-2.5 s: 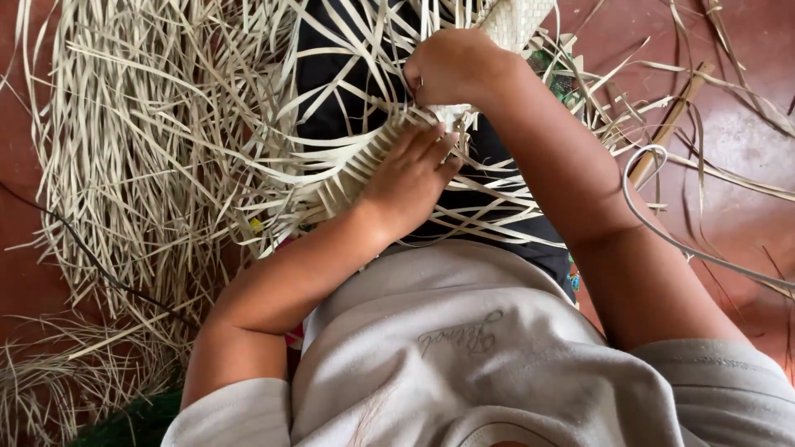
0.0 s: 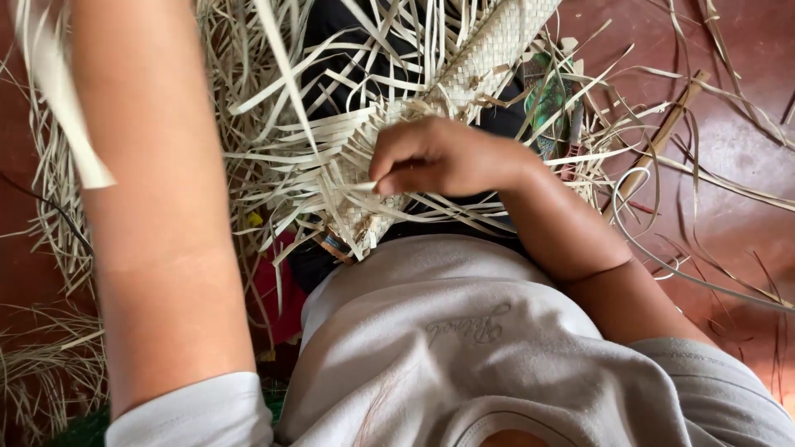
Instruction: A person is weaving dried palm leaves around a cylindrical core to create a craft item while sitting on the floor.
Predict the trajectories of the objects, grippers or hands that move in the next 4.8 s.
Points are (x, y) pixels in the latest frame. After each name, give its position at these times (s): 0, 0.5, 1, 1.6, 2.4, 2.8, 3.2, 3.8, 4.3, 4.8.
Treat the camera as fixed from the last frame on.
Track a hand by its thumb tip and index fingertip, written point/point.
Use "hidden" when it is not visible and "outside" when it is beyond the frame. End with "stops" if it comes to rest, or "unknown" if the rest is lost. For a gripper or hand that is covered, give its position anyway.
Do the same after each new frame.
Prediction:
woven palm-leaf roll on wooden core: (445, 102) (440, 100) (448, 102) (430, 124) (433, 110) (441, 120) (436, 113) stops
right hand: (380, 187)/(377, 192) (378, 174)/(376, 173) (328, 231)/(330, 228) (413, 89)/(406, 89) (407, 102)/(396, 103) (373, 111)/(379, 101) (374, 104)/(382, 98) (380, 106)/(388, 97) (384, 100)/(394, 91) (386, 89)/(392, 78)

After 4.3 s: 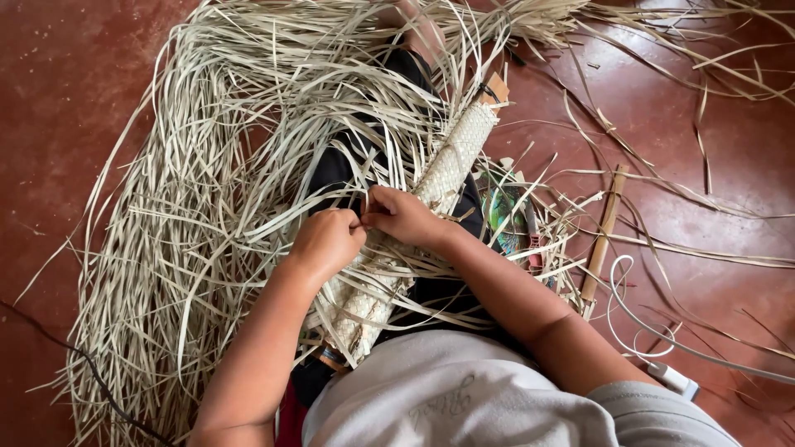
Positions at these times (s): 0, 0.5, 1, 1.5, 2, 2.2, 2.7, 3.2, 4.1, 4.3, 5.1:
left hand: (362, 232)/(356, 235) (364, 231)/(362, 231) (356, 232)/(363, 232) (364, 227)/(361, 230) (365, 230)/(365, 235) (363, 230)/(366, 230) (366, 228)/(366, 229) (372, 228)/(364, 228) (369, 227)/(367, 223) (370, 228)/(368, 225) (367, 225)/(361, 234)
right hand: (365, 222)/(372, 214) (365, 214)/(368, 206) (373, 245)/(377, 233) (406, 213)/(402, 222) (372, 239)/(386, 236) (370, 242)/(387, 238) (375, 224)/(388, 222) (370, 199)/(379, 217) (374, 216)/(383, 211) (374, 216)/(382, 207) (392, 211)/(393, 190)

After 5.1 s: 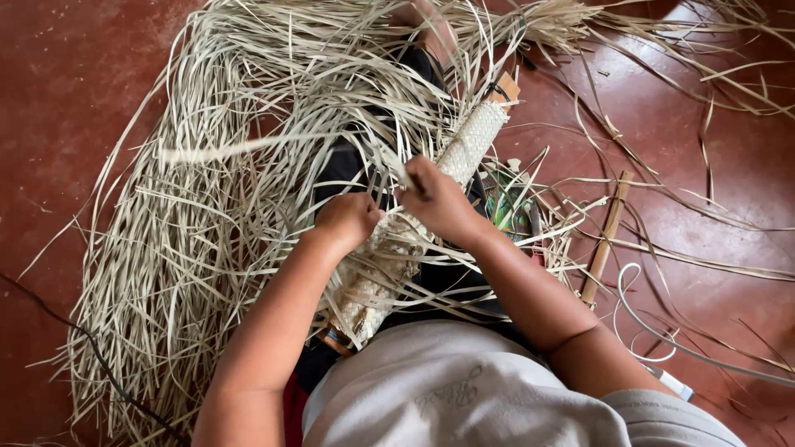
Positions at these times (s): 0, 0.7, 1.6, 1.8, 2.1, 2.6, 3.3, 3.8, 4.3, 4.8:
left hand: (376, 214)/(369, 222) (378, 212)/(373, 223) (388, 215)/(376, 221) (385, 213)/(374, 220) (384, 213)/(377, 221) (378, 214)/(376, 219) (377, 208)/(375, 212) (373, 205)/(374, 201) (382, 209)/(368, 217) (382, 204)/(377, 206)
right hand: (402, 200)/(403, 179) (387, 219)/(404, 216) (389, 165)/(394, 179) (393, 209)/(415, 210) (385, 203)/(401, 199) (394, 214)/(394, 196) (398, 225)/(399, 217) (395, 218)/(413, 207) (400, 141)/(405, 138) (400, 198)/(397, 196)

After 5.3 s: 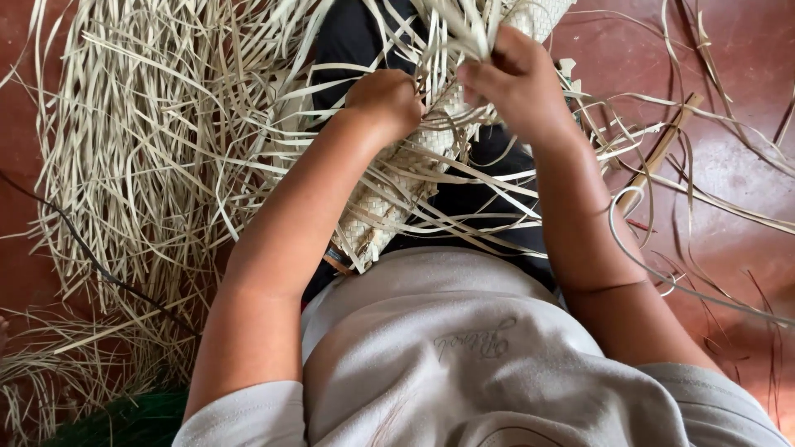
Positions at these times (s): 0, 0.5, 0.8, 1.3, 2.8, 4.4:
woven palm-leaf roll on wooden core: (445, 124) (446, 127) (448, 121) (449, 118) (448, 125) (454, 103)
left hand: (407, 102)/(397, 108) (409, 107)/(394, 115) (421, 119)/(403, 122) (406, 101)/(406, 101) (410, 105)/(402, 115) (455, 34)/outside
right hand: (464, 69)/(463, 57) (440, 102)/(443, 81) (442, 54)/(443, 37) (445, 87)/(443, 46) (456, 93)/(473, 55) (522, 178)/(508, 171)

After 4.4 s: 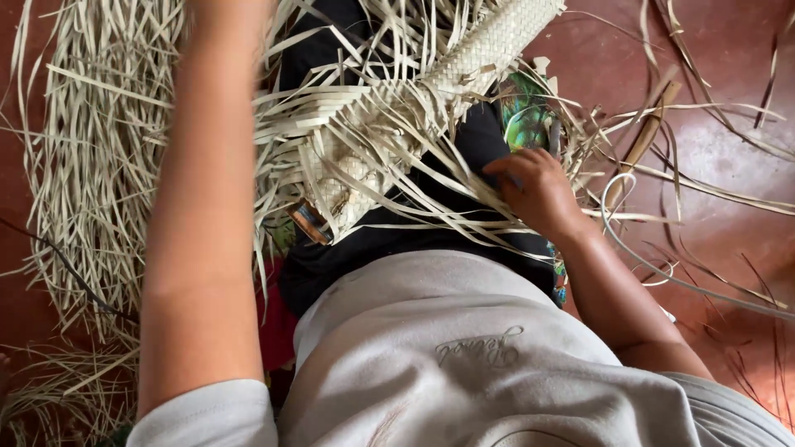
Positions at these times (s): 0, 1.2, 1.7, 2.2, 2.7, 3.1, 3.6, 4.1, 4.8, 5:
woven palm-leaf roll on wooden core: (422, 106) (407, 146) (412, 149) (417, 151) (400, 159) (405, 160) (406, 149) stops
left hand: (417, 37)/outside (387, 239)/(424, 214) (389, 240)/(418, 223) (391, 212)/(404, 181) (387, 149)/(396, 122) (305, 126)/(330, 130) (306, 231)/(285, 175) (342, 139)/(330, 151) (325, 139)/(329, 145) (327, 139)/(334, 135)
right hand: (500, 176)/(485, 170) (416, 130)/(400, 121) (411, 120)/(402, 125) (405, 154)/(415, 150) (408, 30)/(401, 27) (383, 71)/(374, 41) (363, 127)/(367, 119) (359, 113)/(375, 109) (346, 114)/(353, 113) (349, 132)/(355, 118)

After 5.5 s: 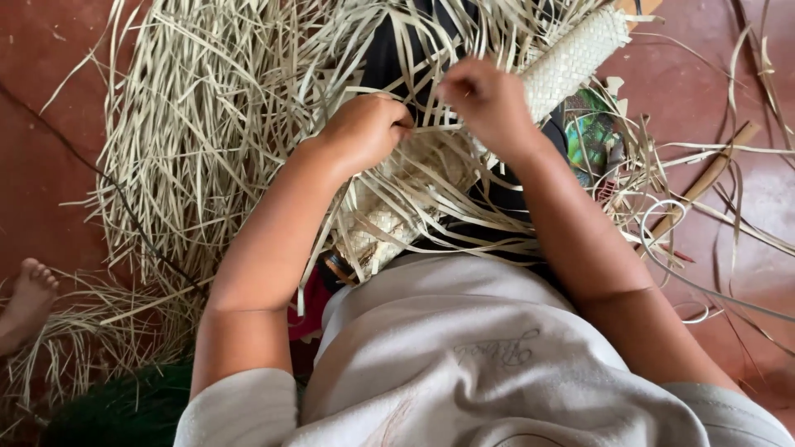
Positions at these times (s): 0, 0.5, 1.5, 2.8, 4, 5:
left hand: (399, 132)/(405, 134) (400, 127)/(400, 132) (398, 127)/(398, 132) (409, 121)/(410, 122) (409, 118)/(406, 132) (425, 127)/(410, 129)
right hand: (444, 88)/(444, 90) (435, 90)/(447, 91) (403, 151)/(400, 140) (443, 69)/(453, 98) (440, 145)/(440, 137) unknown

